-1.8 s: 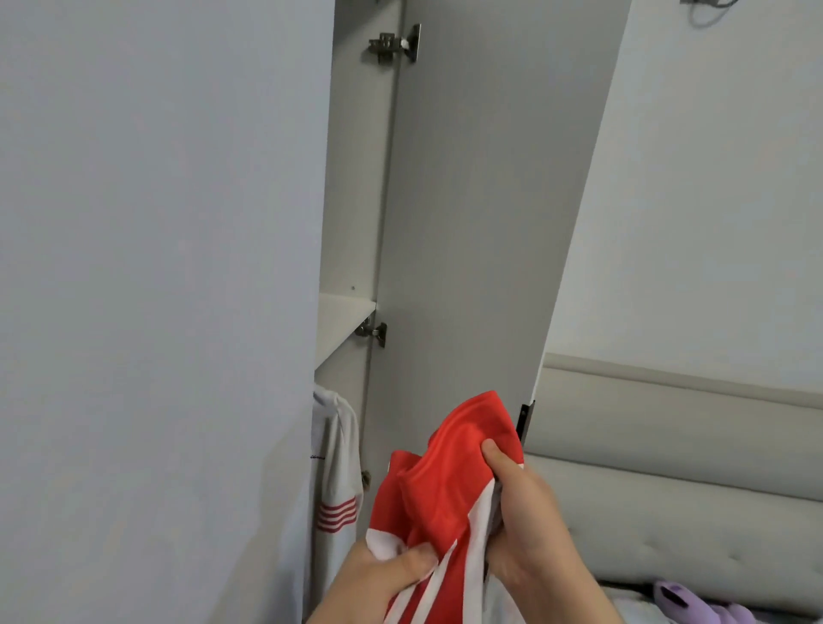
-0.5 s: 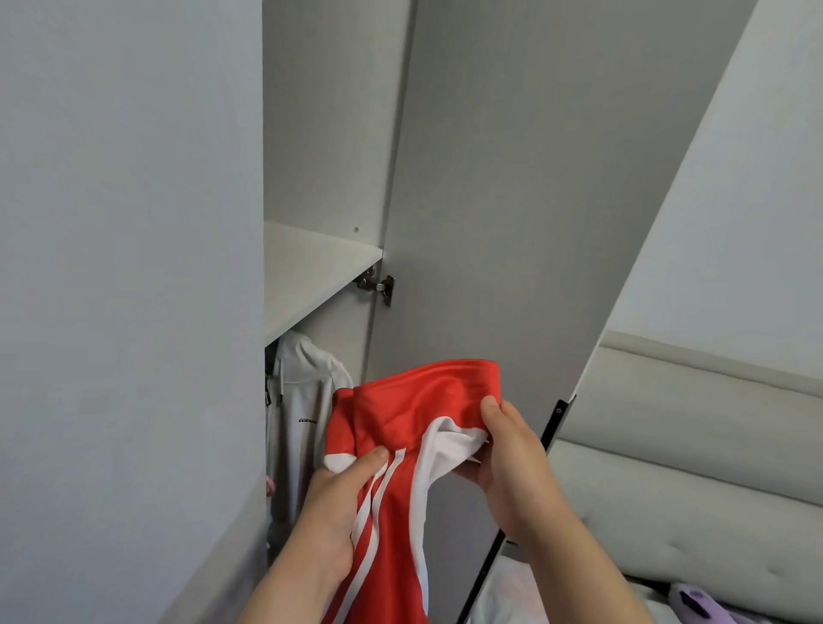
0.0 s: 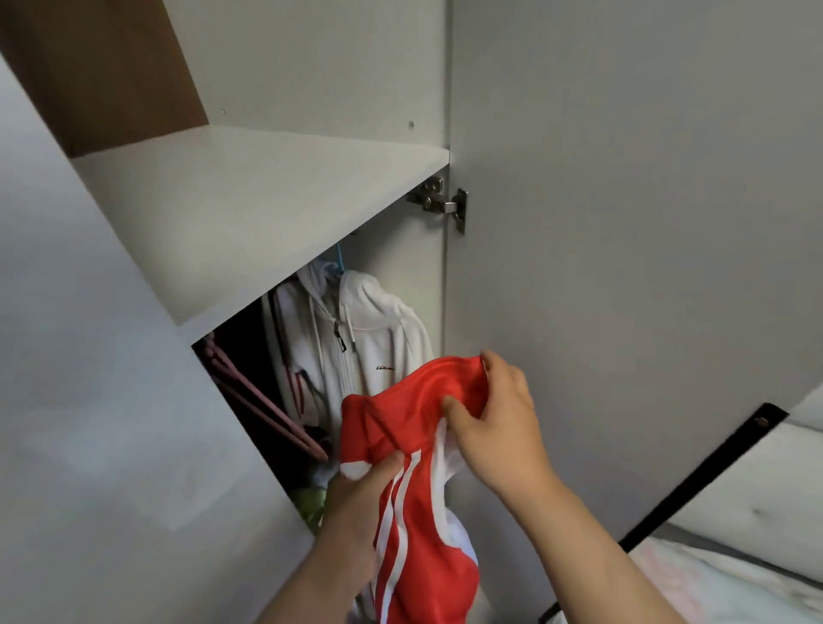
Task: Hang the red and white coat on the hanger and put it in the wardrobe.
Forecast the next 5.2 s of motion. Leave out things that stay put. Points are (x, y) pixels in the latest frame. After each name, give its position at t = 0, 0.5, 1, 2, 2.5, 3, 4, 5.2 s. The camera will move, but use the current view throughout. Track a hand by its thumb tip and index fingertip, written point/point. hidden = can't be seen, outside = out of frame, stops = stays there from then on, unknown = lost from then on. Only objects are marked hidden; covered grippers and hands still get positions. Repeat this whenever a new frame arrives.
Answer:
red and white coat: (414, 495) (399, 579) (391, 581) (406, 570) outside outside outside outside
pink plastic hanger: (257, 399) (248, 396) (262, 399) (358, 438) (369, 552) outside hidden hidden
left hand: (405, 450)/(395, 456) (403, 514)/(390, 513) (382, 531)/(361, 522) (417, 545)/(405, 527) unknown
right hand: (444, 400)/(465, 354) (289, 440)/(323, 439) (309, 438)/(313, 439) (438, 527)/(417, 534) outside outside unknown

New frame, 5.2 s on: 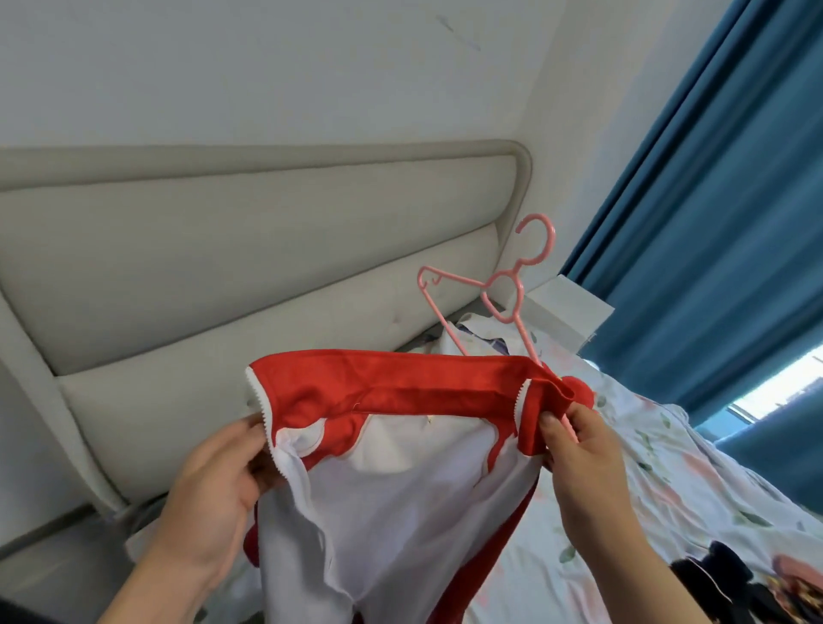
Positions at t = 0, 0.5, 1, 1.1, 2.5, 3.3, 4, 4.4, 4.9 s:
red and white coat: (399, 489) (363, 531) (375, 609) outside outside outside outside outside outside
pink plastic hanger: (502, 306) (407, 388) (400, 461) (411, 466) (405, 473) (425, 581) (350, 609) (337, 620) outside
left hand: (266, 423)/(309, 417) (285, 493)/(297, 490) (274, 588)/(281, 588) outside outside outside outside outside outside
right hand: (542, 413)/(528, 413) (444, 453)/(436, 453) (431, 510)/(428, 514) (439, 519)/(435, 524) (452, 503)/(454, 511) (509, 574)/(478, 546) (401, 558)/(408, 570) (390, 570)/(391, 590) (386, 562)/(385, 560)

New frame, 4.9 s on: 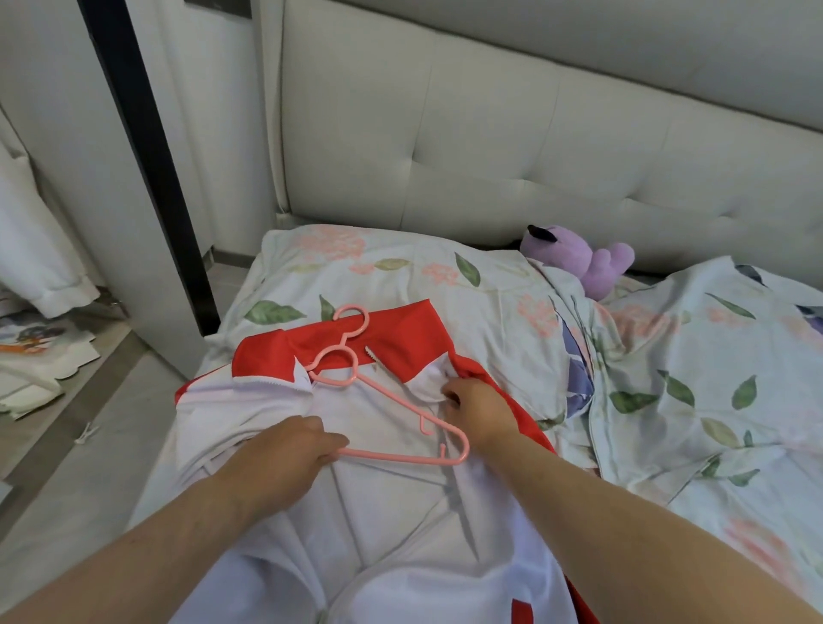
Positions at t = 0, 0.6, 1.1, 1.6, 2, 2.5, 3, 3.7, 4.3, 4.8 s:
red and white coat: (379, 495) (412, 490) (389, 520) (378, 554) (342, 597) outside outside (293, 619) (311, 601) (330, 579)
pink plastic hanger: (337, 386) (385, 369) (360, 364) stops
left hand: (334, 441)/(353, 435) (359, 455)/(372, 444) (274, 618)/(284, 622) outside outside outside outside outside outside (317, 606)/(329, 599)
right hand: (443, 406)/(444, 406) (467, 368)/(468, 381) outside/(315, 622) outside outside outside outside (306, 617)/outside (343, 539)/(318, 566) (345, 532)/(324, 556)

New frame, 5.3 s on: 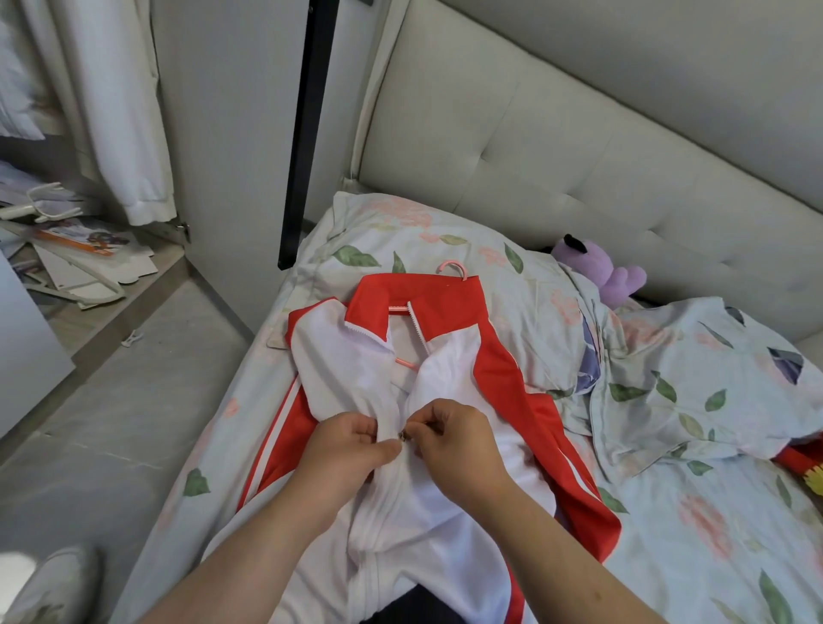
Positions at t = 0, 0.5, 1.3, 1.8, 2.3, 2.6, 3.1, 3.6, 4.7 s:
red and white coat: (409, 457) (409, 452) (407, 450) (404, 442) (409, 450) (409, 454) (408, 449) (414, 450) (438, 417)
pink plastic hanger: (405, 311) (405, 311) (405, 311) (405, 311) (405, 311) (405, 311) (405, 311) (440, 328) (495, 278)
left hand: (400, 443)/(393, 442) (392, 475)/(391, 472) (386, 457)/(379, 458) (379, 480)/(370, 478) (394, 397)/(385, 410) (384, 429)/(363, 435) (382, 436)/(365, 445) (384, 425)/(372, 447) (332, 305)/(323, 272)
right hand: (416, 426)/(407, 437) (415, 403)/(404, 414) (412, 401)/(403, 408) (438, 344)/(426, 347) (408, 366)/(403, 371) (410, 371)/(403, 376) (418, 327)/(413, 329) (463, 352)/(462, 359) (495, 287)/(507, 295)

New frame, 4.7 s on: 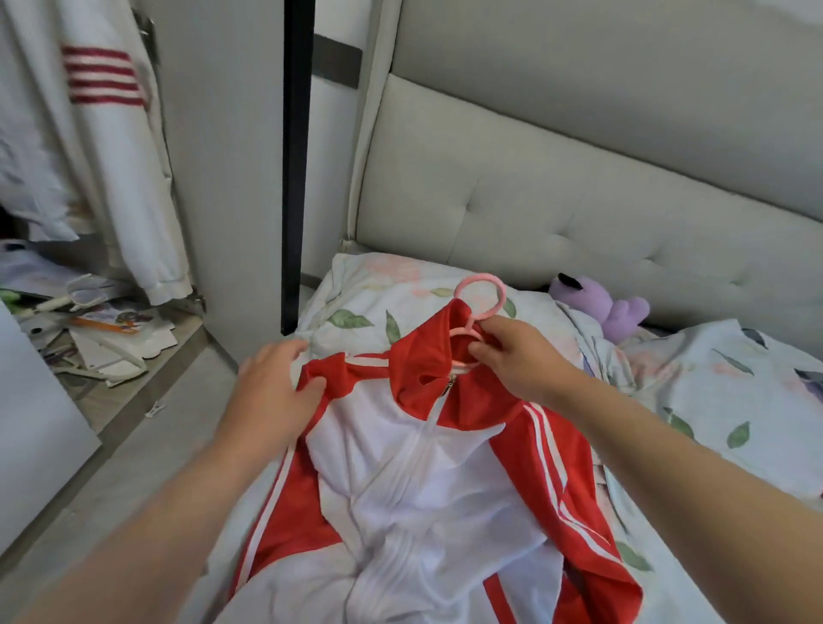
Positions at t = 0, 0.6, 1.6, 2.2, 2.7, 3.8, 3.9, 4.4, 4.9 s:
red and white coat: (424, 482) (708, 461) hidden hidden hidden hidden hidden hidden hidden
right hand: (473, 344)/(481, 353) outside unknown

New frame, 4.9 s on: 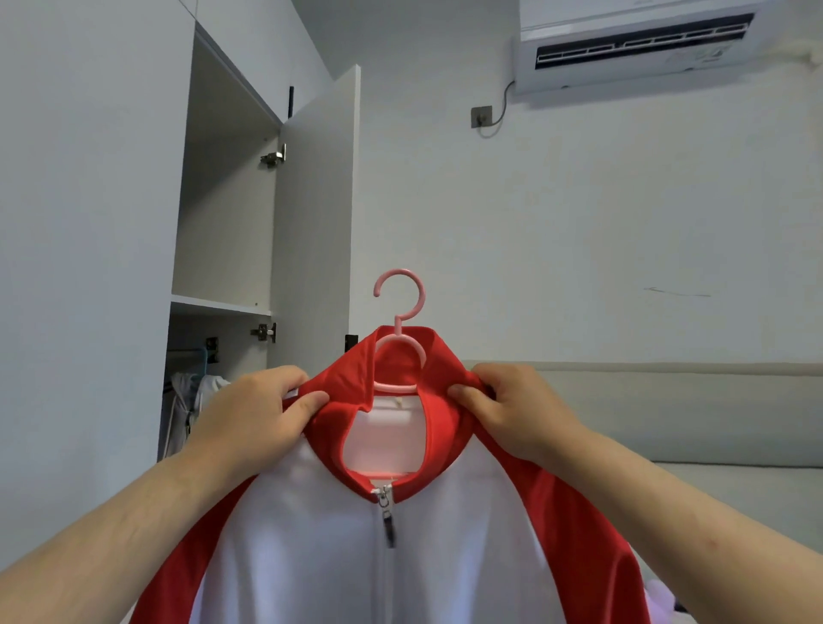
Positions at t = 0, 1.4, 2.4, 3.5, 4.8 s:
red and white coat: (390, 515) (259, 399) (220, 365) (256, 399) (235, 408)
pink plastic hanger: (397, 364) (276, 350) (257, 319) (229, 358) (208, 359)
left hand: (327, 391)/(310, 401) (235, 359)/(230, 372) (213, 326)/(211, 343) (203, 351)/(194, 352) (152, 361)/(145, 359)
right hand: (451, 384)/(492, 407) (298, 354)/(314, 368) (270, 320)/(287, 335) (276, 384)/(277, 392) (248, 386)/(248, 393)

